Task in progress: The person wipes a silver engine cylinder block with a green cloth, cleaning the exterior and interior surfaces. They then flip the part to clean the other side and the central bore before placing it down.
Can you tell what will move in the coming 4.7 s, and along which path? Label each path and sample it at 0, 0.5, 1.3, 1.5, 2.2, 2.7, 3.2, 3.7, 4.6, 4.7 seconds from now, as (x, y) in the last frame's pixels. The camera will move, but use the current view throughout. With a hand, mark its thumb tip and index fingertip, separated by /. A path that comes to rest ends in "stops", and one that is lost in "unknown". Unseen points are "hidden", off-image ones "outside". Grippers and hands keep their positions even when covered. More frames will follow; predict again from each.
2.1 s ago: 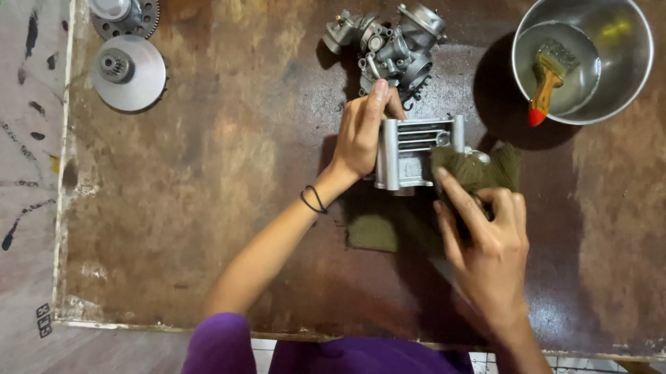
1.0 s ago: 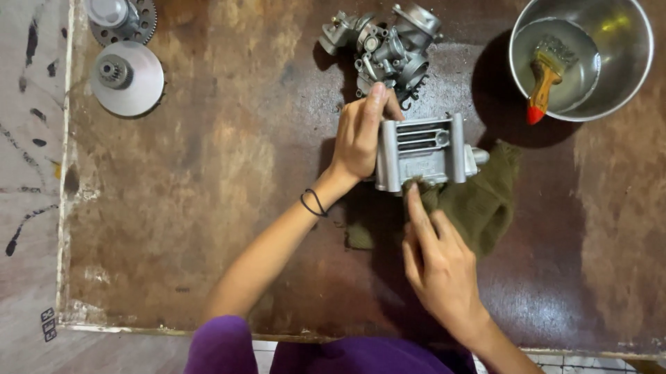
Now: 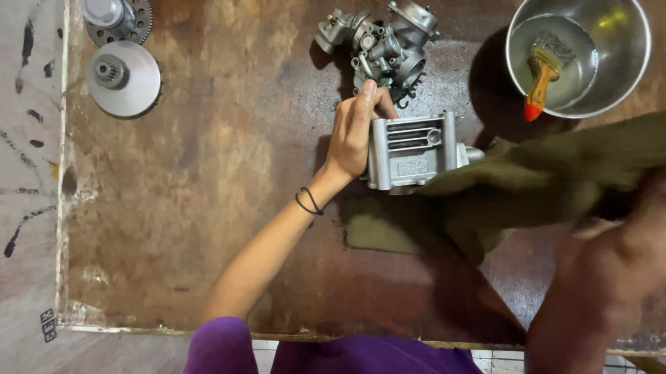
green cloth: (520, 187) (441, 206) (439, 205) (443, 207) (434, 205) (427, 207) (426, 205) (425, 203) (480, 200) (451, 206)
right hand: (600, 190)/(620, 164) (479, 165)/(479, 142) (458, 176)/(460, 134) (453, 204)/(458, 154) (433, 156)/(442, 109) (435, 164)/(449, 105) (441, 155)/(446, 114) (433, 161)/(437, 118) (531, 173)/(540, 169) (473, 176)/(477, 163)

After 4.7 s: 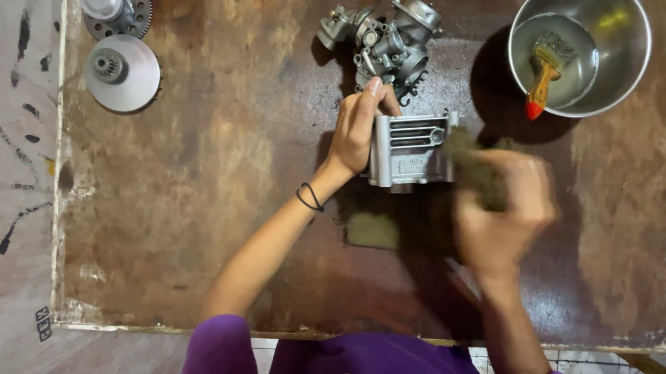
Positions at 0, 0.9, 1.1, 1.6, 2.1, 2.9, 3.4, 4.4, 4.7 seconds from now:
green cloth: (453, 204) (449, 197) (474, 179) (518, 164) (436, 182) (448, 200) (443, 208) stops
left hand: (369, 84)/(392, 122) (373, 87)/(395, 121) (370, 86)/(394, 119) (365, 91)/(395, 120) (378, 101)/(402, 97) (391, 112)/(388, 81) (356, 87)/(381, 126) (361, 92)/(387, 130) (366, 89)/(390, 126)
right hand: (476, 173)/(480, 160) (488, 159)/(499, 153) (545, 120)/(540, 127) (629, 105)/(575, 80) (441, 187)/(446, 145) (448, 192)/(462, 154) (438, 178)/(460, 158) (428, 190)/(424, 182) (450, 192)/(453, 175)

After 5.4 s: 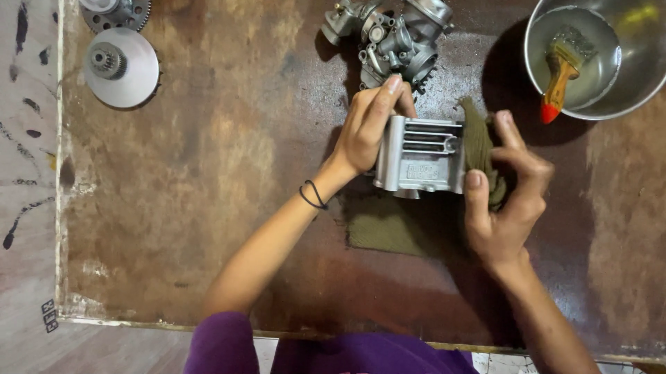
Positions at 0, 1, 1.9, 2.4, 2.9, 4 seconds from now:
left hand: (387, 85)/(405, 119) (372, 90)/(395, 123) stops
right hand: (474, 170)/(492, 143) (455, 200)/(475, 161) (447, 192)/(482, 162) (450, 194)/(485, 165) (450, 196)/(484, 178) (454, 196)/(486, 178)

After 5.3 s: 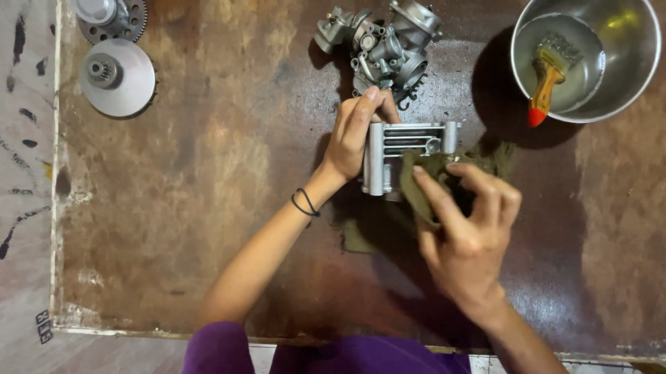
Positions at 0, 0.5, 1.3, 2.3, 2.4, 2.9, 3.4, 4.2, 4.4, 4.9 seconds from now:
green cloth: (429, 197) (425, 200) (429, 200) (426, 203) (425, 203) (430, 211) (439, 216) (460, 217) (456, 223) (443, 223)
right hand: (425, 210)/(421, 174) (425, 205)/(409, 178) (397, 199)/(394, 173) (410, 201)/(403, 185) (406, 195)/(412, 181) (444, 209)/(434, 185) (462, 184)/(470, 145) (500, 100)/(483, 80) (474, 106)/(473, 80) (475, 163)/(472, 147)

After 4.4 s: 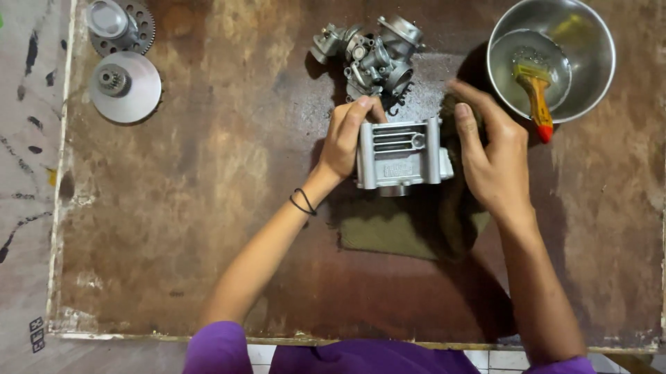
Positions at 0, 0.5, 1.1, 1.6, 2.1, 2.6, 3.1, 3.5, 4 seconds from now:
green cloth: (447, 213) (435, 216) (436, 218) (436, 219) (433, 220) (436, 220) stops
right hand: (459, 106)/(456, 84) (462, 160)/(459, 146) (465, 153)/(459, 161) (461, 166)/(456, 157) (464, 159)/(452, 160) (471, 161)/(466, 182) (475, 155)/(466, 180) (466, 150)/(460, 174) (464, 159)/(463, 177)

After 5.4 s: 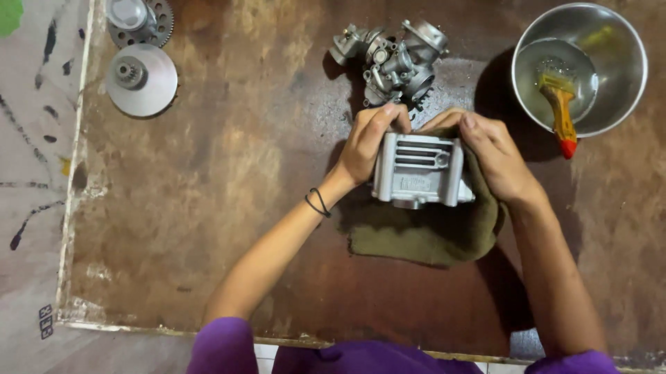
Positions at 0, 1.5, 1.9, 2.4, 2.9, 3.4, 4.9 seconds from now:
silver engine cylinder block: (419, 170) (428, 181) (421, 180) (411, 174) (420, 173) (420, 172) (411, 186)
green cloth: (458, 223) (614, 287) (445, 221) (442, 211) (432, 214) (425, 220) (441, 202)
left hand: (385, 108)/(401, 133) (447, 226)/(428, 191) (422, 222)/(404, 172) (370, 125)/(407, 124) (367, 121)/(400, 120) (362, 99)/(430, 127) (367, 157)/(410, 135)
right hand: (462, 115)/(429, 138) (659, 223)/(648, 200) (455, 197)/(479, 156) (433, 211)/(428, 165) (405, 205)/(384, 173) (396, 222)/(383, 201) (402, 244)/(408, 191)

